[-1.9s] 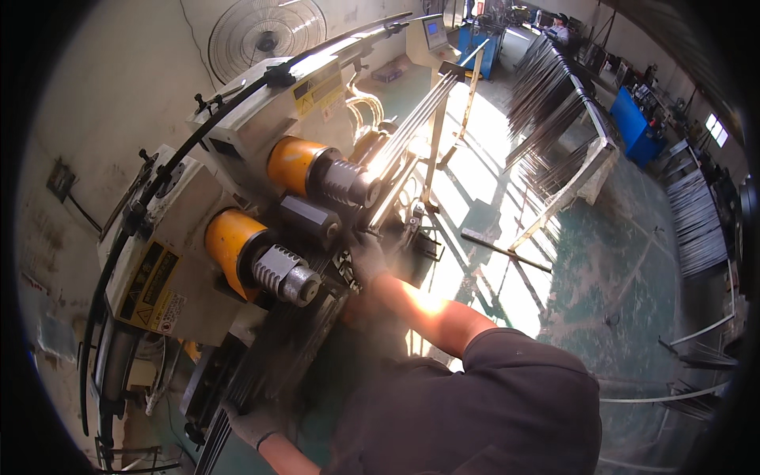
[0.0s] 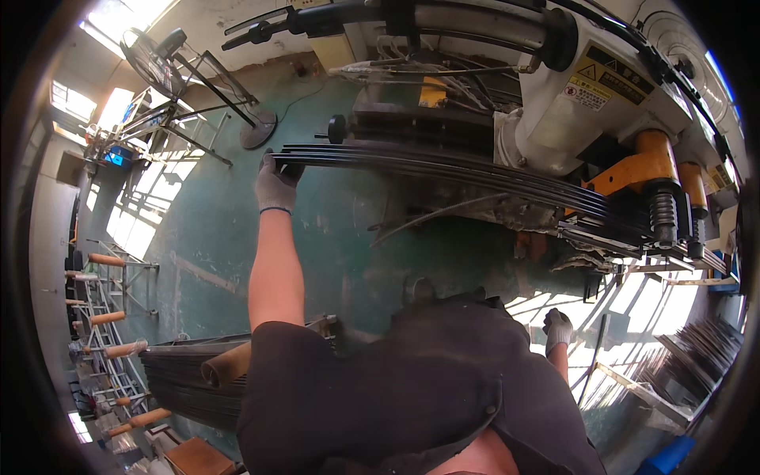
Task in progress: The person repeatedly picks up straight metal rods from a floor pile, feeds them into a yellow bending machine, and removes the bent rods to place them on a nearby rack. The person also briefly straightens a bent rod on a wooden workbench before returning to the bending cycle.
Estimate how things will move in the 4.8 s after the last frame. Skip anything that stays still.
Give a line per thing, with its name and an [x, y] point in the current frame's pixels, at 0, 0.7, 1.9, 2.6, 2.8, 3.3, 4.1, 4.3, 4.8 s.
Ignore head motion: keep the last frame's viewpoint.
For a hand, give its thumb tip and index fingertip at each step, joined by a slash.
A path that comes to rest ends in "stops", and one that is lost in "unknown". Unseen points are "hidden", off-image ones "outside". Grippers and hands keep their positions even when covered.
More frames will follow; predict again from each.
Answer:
bundle of dark metal rods: [570, 198] [575, 202] [656, 227] stops
left hand: [263, 155]/[273, 148] [281, 150]/[287, 143] [408, 238]/[411, 227] [464, 236]/[463, 236] [448, 260]/[444, 262] [450, 278]/[443, 277] [460, 292]/[449, 283] [465, 291]/[455, 280] [480, 291]/[474, 281]
right hand: [554, 307]/[550, 310] [549, 310]/[544, 315] [553, 294]/[550, 298] [542, 341]/[539, 344] [534, 363]/[530, 367] [554, 309]/[551, 313] [554, 318]/[553, 323] [553, 318]/[552, 325] [606, 276]/[603, 274]

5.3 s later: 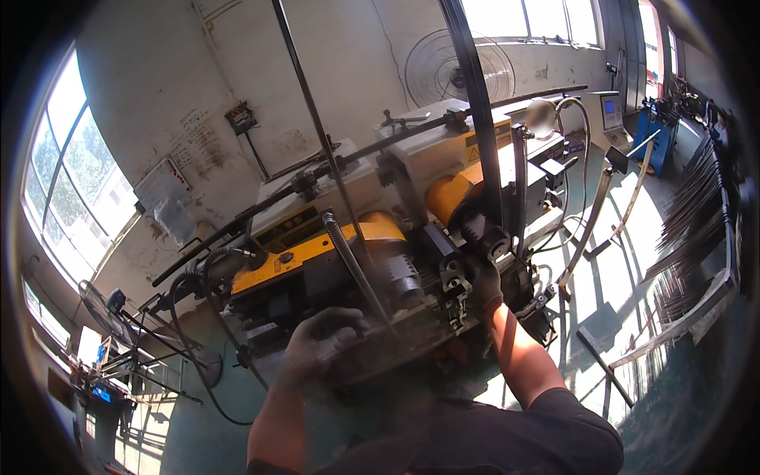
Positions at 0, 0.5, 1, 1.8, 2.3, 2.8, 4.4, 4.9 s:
bundle of dark metal rods: [457, 279] [458, 272] [467, 274] [453, 281] [454, 280] [472, 286] hidden hidden
left hand: [355, 327]/[361, 313] [296, 152]/[308, 159] [307, 100]/[311, 112] [315, 134]/[313, 136] [315, 141]/[306, 136] [324, 148]/[317, 147] unknown
right hand: [468, 259]/[466, 252] [463, 255]/[461, 245] [463, 242]/[461, 240] [449, 263]/[447, 267] [460, 265]/[455, 258] [488, 274]/[479, 267] unknown

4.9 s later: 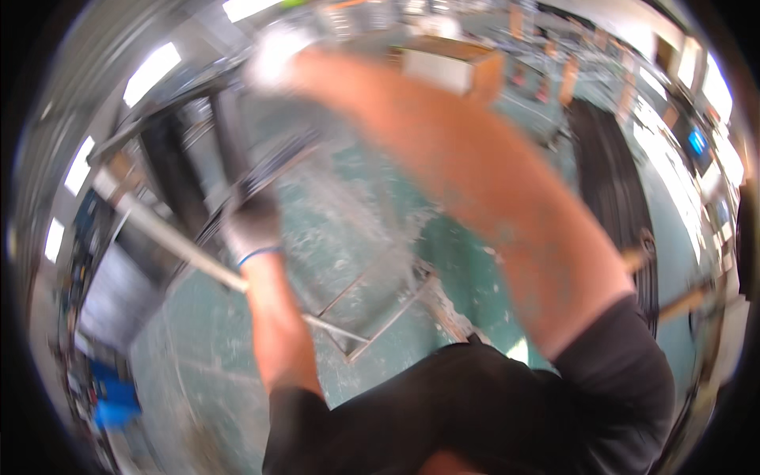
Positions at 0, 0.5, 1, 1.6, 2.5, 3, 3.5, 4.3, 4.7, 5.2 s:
bundle of dark metal rods: [237, 119] [284, 188] hidden hidden hidden hidden hidden hidden hidden hidden
bundle of dark metal rods: hidden hidden hidden [594, 243] [617, 273] [606, 364] [628, 434] hidden hidden hidden
left hand: [234, 194]/[239, 183] [390, 290]/[391, 290] [542, 254]/[539, 257] [581, 272]/[576, 274] [601, 295]/[594, 302] [625, 305]/[626, 313] [678, 361]/[678, 365] unknown
right hand: [260, 76]/[271, 71] [440, 273]/[438, 255] [575, 317]/[595, 314] [585, 317]/[584, 321] [613, 361]/[611, 372] outside outside unknown

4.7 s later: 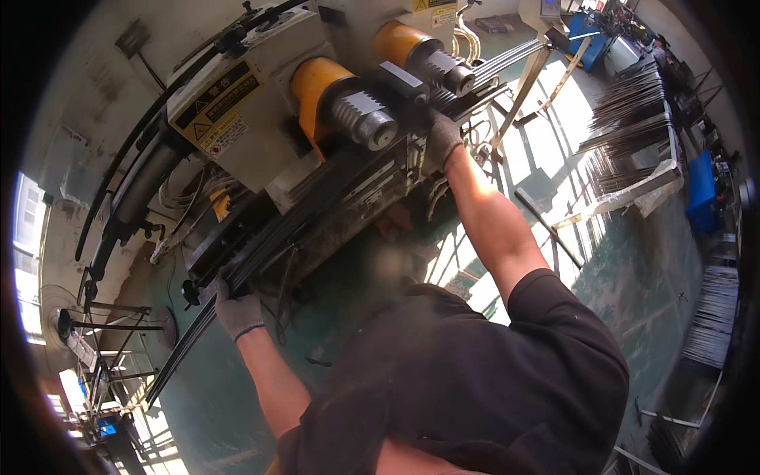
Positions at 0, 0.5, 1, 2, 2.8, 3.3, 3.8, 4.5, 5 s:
bundle of dark metal rods: [356, 166] [354, 172] [351, 177] [344, 172] [178, 281] [188, 286] [230, 246] [444, 125] [444, 125]
left hand: [216, 280]/[221, 268] [240, 235]/[248, 222] [240, 236]/[244, 224] [246, 235]/[255, 222] [158, 355]/[161, 343] [153, 352]/[158, 341] [151, 349]/[154, 334] [288, 315]/[283, 311] [312, 293]/[307, 291]
right hand: [422, 109]/[411, 113] [424, 105]/[419, 113] [407, 111]/[432, 98] [434, 171]/[426, 177] [434, 256]/[432, 265] [426, 269]/[428, 275] [424, 282]/[427, 290] [430, 247]/[441, 250] [445, 228]/[449, 232]

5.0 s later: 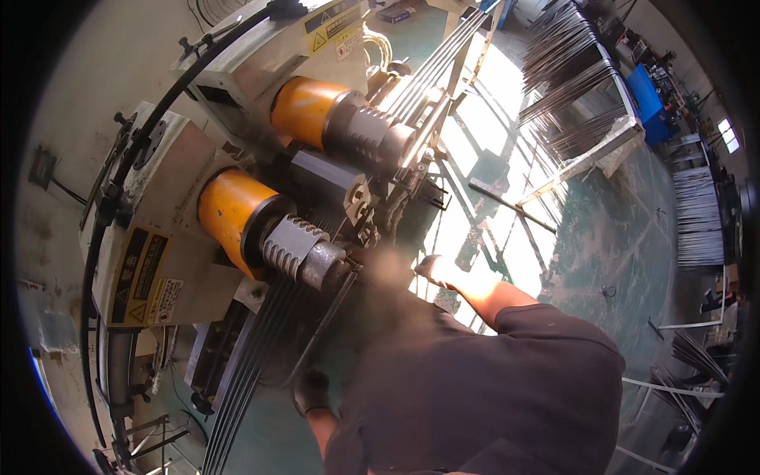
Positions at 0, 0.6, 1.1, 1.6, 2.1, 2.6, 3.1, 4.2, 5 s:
bundle of dark metal rods: [303, 273] [303, 273] [303, 273] [303, 273] [303, 273] [303, 273] [303, 273] [343, 214] [336, 228]
left hand: [315, 375]/[311, 375] [350, 400]/[353, 398] [445, 364]/[444, 364] [456, 361]/[453, 364] [464, 349]/[456, 350] [452, 352]/[447, 356] [385, 360]/[373, 354] unknown
right hand: [418, 272]/[423, 272] [458, 301]/[462, 302] [496, 282]/[499, 279] [526, 290]/[530, 292] [517, 282]/[519, 281] [500, 284]/[505, 281] [453, 254]/[450, 251] [335, 183]/[330, 189] [324, 185]/[317, 187]

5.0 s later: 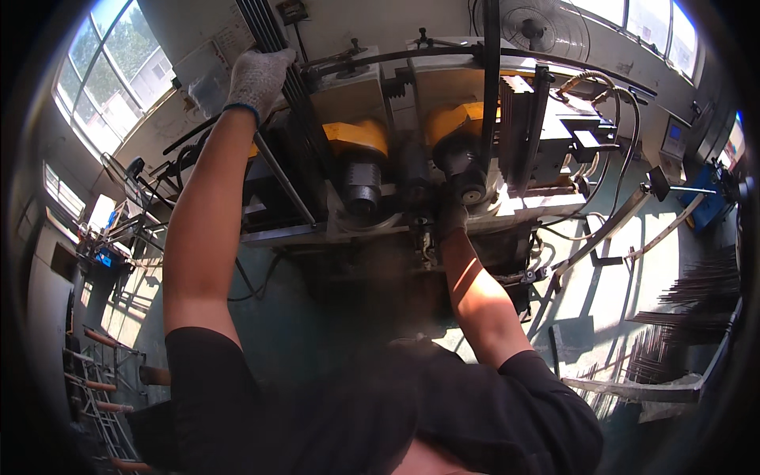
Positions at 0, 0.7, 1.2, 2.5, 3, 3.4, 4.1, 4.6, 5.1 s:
bundle of dark metal rods: [410, 211] [421, 228] [352, 370] hidden hidden hidden hidden hidden hidden
left hand: [294, 56]/[289, 62] [277, 85]/[272, 73] [187, 430]/[179, 422] unknown
right hand: [437, 190]/[435, 190] [446, 212]/[439, 205] [379, 277]/[376, 284] unknown

